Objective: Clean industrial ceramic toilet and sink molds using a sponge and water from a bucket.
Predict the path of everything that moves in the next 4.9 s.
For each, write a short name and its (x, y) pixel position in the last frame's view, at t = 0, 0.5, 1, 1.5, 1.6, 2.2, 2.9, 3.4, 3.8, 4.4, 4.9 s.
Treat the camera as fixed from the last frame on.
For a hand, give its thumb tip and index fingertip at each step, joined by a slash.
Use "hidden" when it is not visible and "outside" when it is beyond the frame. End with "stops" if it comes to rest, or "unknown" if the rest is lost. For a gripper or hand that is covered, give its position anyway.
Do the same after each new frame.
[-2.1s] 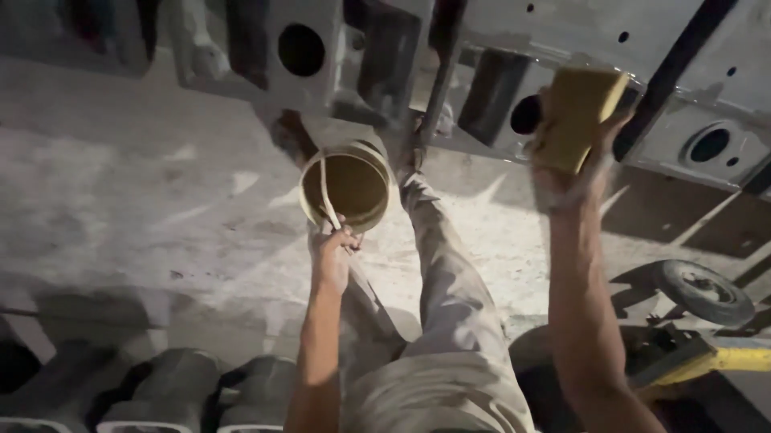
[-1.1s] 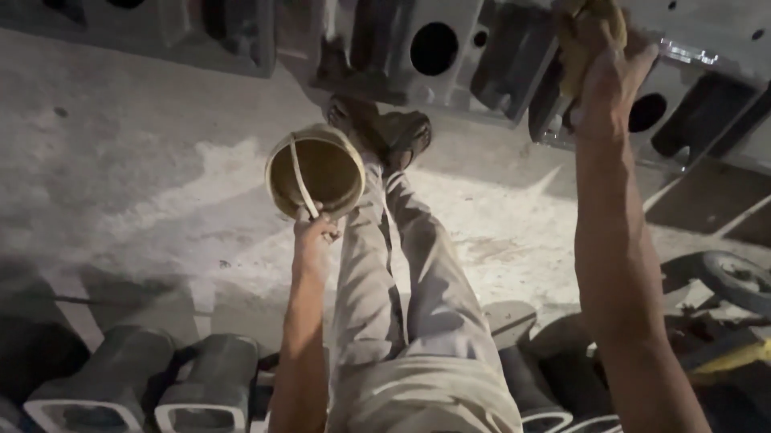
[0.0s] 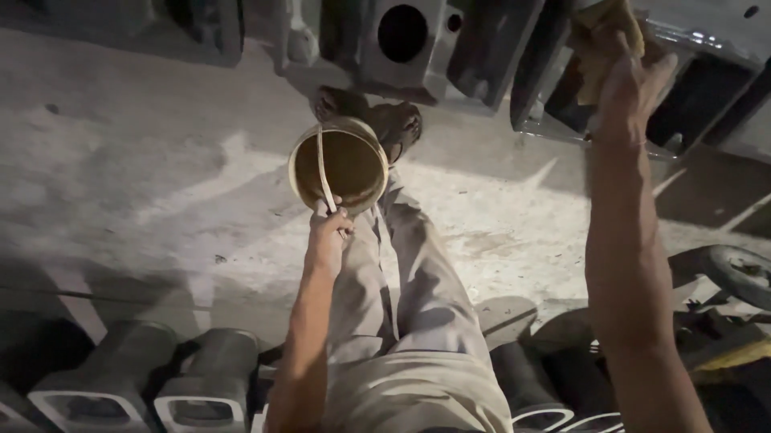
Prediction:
yellow plastic bucket: (339, 167) (340, 176) (328, 178) (288, 176) (281, 176) (244, 174) (198, 175) (174, 173) (157, 165) (149, 160) (149, 158)
yellow sponge: (604, 46) (570, 91) (529, 147) (500, 151) (488, 151) (405, 140) (317, 126) (273, 105) (292, 89) outside (298, 33)
left hand: (343, 216)/(340, 202) (342, 216)/(340, 204) (329, 219)/(328, 208) (293, 216)/(293, 205) (286, 217)/(286, 205) (248, 215)/(250, 204) (210, 219)/(210, 201) (188, 218)/(190, 200) (174, 212)/(176, 195) (164, 210)/(167, 191) (165, 209)/(166, 190)
right hand: (610, 27)/(603, 16) (580, 82)/(586, 63) (534, 135)/(536, 121) (500, 142)/(504, 135) (488, 141)/(492, 133) (398, 129)/(406, 117) (310, 116)/(318, 106) (259, 95)/(273, 85) (280, 76)/(292, 64) outside (286, 3)/outside

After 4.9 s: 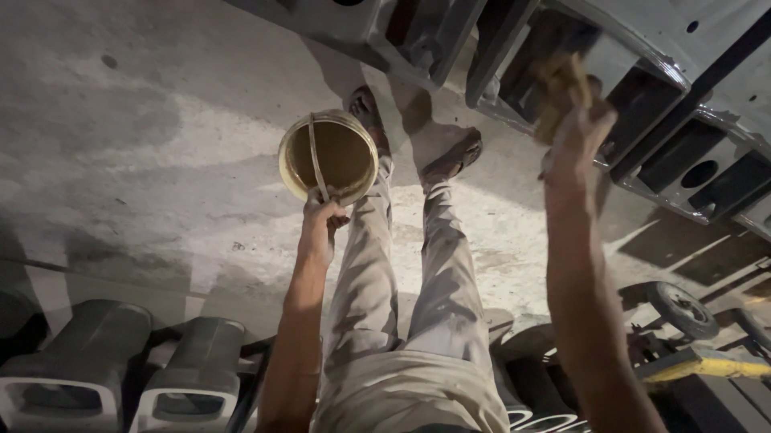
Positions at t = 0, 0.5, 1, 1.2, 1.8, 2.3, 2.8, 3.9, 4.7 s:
yellow plastic bucket: (328, 158) (333, 155) (363, 160) (378, 160) (388, 154) (366, 152) (296, 141) (177, 99) (88, 68)
yellow sponge: (561, 94) (531, 136) (624, 76) (610, 50) (650, 59) (690, 104) (439, 118) outside outside
left hand: (338, 209)/(332, 190) (338, 200)/(336, 187) (371, 210)/(365, 188) (383, 213)/(377, 190) (396, 203)/(390, 186) (367, 197)/(360, 181) (305, 197)/(302, 183) (175, 147)/(179, 128) (103, 124)/(110, 113)
right hand: (573, 73)/(566, 66) (530, 126)/(528, 117) (631, 66)/(629, 52) (626, 44)/(631, 34) (663, 42)/(657, 35) (758, 108)/(681, 69) (501, 126)/(432, 82) outside outside

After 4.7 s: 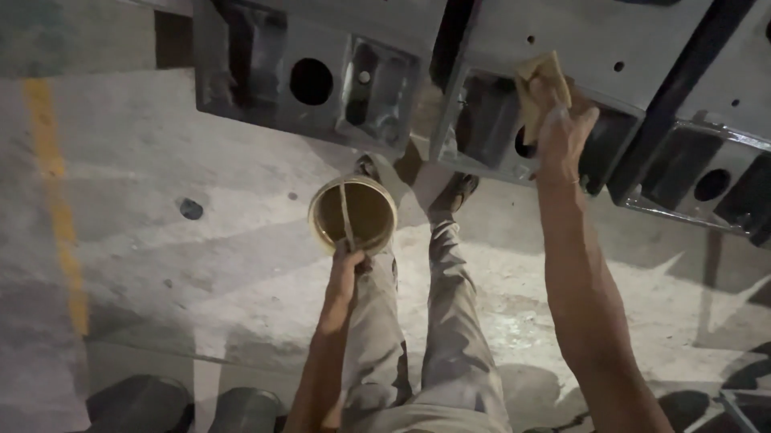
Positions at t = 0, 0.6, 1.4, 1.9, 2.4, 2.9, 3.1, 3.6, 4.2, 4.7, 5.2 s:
yellow plastic bucket: (352, 216) (334, 214) (334, 214) (324, 212) (325, 217) (323, 220) (326, 219) (348, 218) (401, 215) (445, 213) (453, 213)
yellow sponge: (542, 94) (551, 98) (561, 98) (534, 94) (502, 102) (469, 172) (464, 188) (513, 207) (596, 231) (630, 233) (675, 188)
left hand: (361, 253)/(361, 243) (339, 253)/(338, 240) (340, 255)/(338, 241) (332, 254)/(330, 241) (329, 251)/(329, 243) (332, 259)/(330, 245) (333, 258)/(331, 245) (354, 258)/(349, 242) (402, 253)/(397, 242) (441, 249)/(436, 241) (453, 250)/(445, 240)
right hand: (536, 82)/(540, 70) (548, 85)/(555, 74) (559, 86)/(565, 76) (528, 87)/(534, 70) (512, 104)/(509, 77) (470, 164)/(469, 153) (462, 180)/(462, 169) (513, 199)/(513, 187) (598, 223)/(598, 211) (638, 225)/(633, 215) (681, 179)/(681, 163)

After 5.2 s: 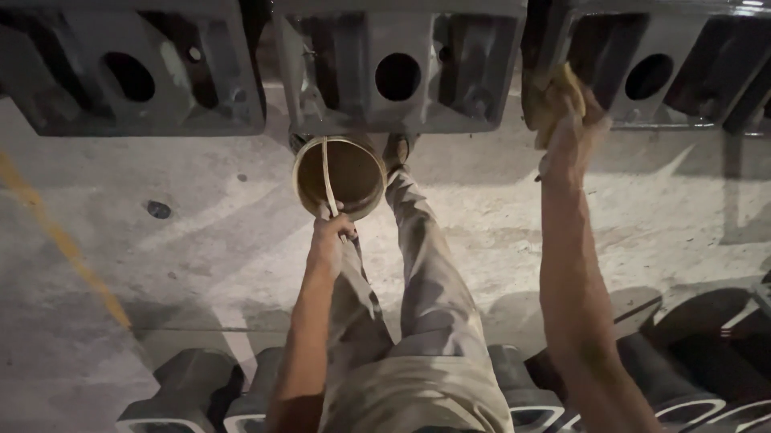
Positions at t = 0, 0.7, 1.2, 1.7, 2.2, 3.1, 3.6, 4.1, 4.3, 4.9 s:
yellow plastic bucket: (340, 177) (340, 182) (326, 189) (326, 188) (340, 192) (225, 258) (136, 290) (111, 248) (93, 242) (43, 263)
yellow sponge: (559, 102) (517, 36) (473, 22) (585, 34) (567, 108) (243, 248) (256, 241) (186, 215) (160, 213) (97, 246)
left hand: (344, 217)/(341, 207) (350, 225)/(345, 212) (341, 230)/(336, 218) (338, 228)/(334, 215) (344, 233)/(338, 221) (254, 301)/(254, 278) (169, 330)/(164, 312) (139, 291)/(147, 268) (124, 284)/(131, 260) (79, 302)/(81, 282)
right hand: (562, 90)/(564, 68) (513, 30)/(514, 5) (473, 17)/outside (587, 22)/(595, 2) (571, 86)/(561, 80) (260, 262)/(259, 229) (251, 258)/(236, 244) (211, 243)/(212, 236) (172, 225)/(179, 230) (103, 253)/(97, 241)

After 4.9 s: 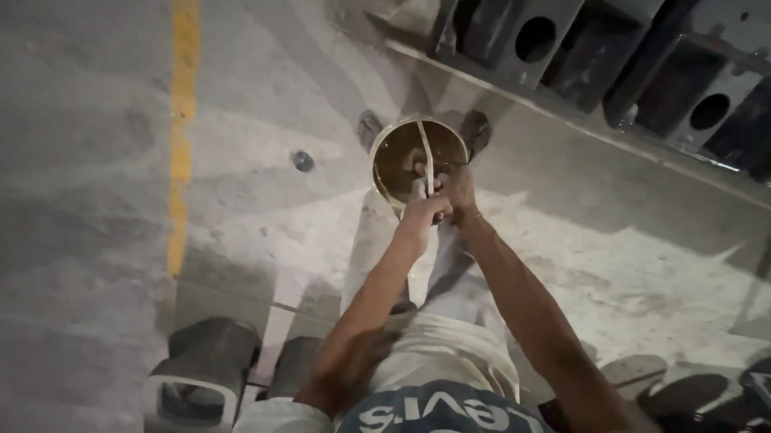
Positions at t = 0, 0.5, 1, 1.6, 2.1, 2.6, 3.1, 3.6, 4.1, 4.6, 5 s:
yellow plastic bucket: (419, 162) (442, 173) (468, 175) (473, 177) (456, 179) (439, 177) (414, 177) (399, 181) (395, 180) stops
yellow sponge: (423, 166) (429, 165) (478, 181) (486, 175) (467, 166) (480, 168) (496, 52) (484, 23) (470, 32) outside outside
left hand: (448, 206)/(442, 190) (462, 206)/(456, 188) (486, 201)/(480, 195) (490, 198)/(486, 187) (498, 211)/(487, 196) (475, 200)/(466, 190) (443, 197)/(432, 189) (417, 203)/(412, 195) (412, 202)/(409, 195) stops
right hand: (428, 174)/(423, 161) (445, 186)/(438, 184) (493, 198)/(478, 184) (492, 187)/(478, 176) (484, 177)/(472, 169) (483, 163)/(475, 159) (492, 54)/(495, 40) (480, 23)/(479, 15) (467, 32)/(464, 17) outside outside

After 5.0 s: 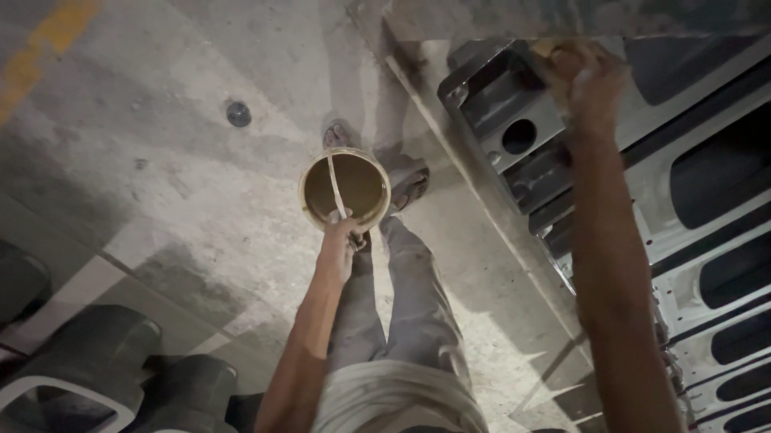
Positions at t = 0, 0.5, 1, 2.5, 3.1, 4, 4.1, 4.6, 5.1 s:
yellow plastic bucket: (345, 190) (353, 196) (366, 203) (412, 215) (411, 213) (373, 200) (368, 200) (334, 198) (330, 210)
yellow sponge: (561, 64) (594, 59) (621, 89) (649, 213) (605, 242) (554, 249) (547, 243) (523, 193) (535, 213)
left hand: (353, 222)/(349, 212) (362, 226)/(357, 217) (375, 235)/(368, 225) (405, 246)/(402, 235) (403, 245)/(400, 231) (364, 235)/(362, 219) (359, 235)/(357, 219) (331, 230)/(333, 219) (337, 252)/(339, 235)
right hand: (584, 62)/(593, 50) (600, 44)/(595, 37) (627, 76)/(623, 70) (664, 209)/(657, 198) (614, 242)/(618, 230) (556, 243)/(557, 236) (550, 236)/(552, 230) (534, 204)/(536, 181) (531, 225)/(524, 201)

